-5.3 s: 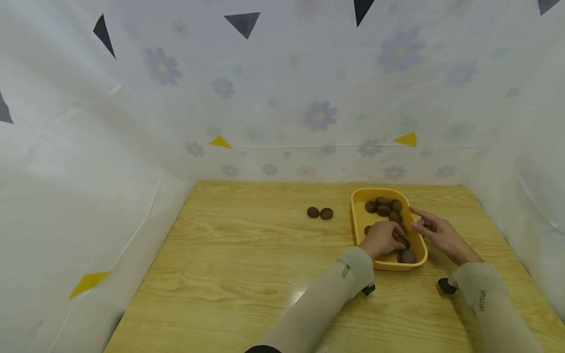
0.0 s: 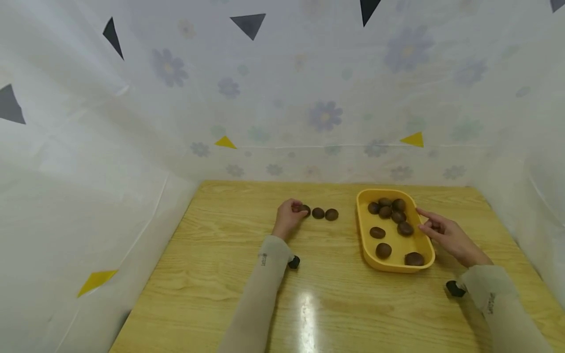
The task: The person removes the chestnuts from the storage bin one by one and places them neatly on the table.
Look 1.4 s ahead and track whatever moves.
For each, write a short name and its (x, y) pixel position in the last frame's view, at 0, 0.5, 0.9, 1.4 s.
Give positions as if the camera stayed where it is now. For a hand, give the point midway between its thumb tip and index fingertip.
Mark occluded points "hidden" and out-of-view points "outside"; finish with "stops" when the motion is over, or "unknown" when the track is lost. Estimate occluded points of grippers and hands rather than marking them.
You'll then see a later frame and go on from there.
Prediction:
left hand: (307, 208) (306, 207) (320, 201) (374, 217)

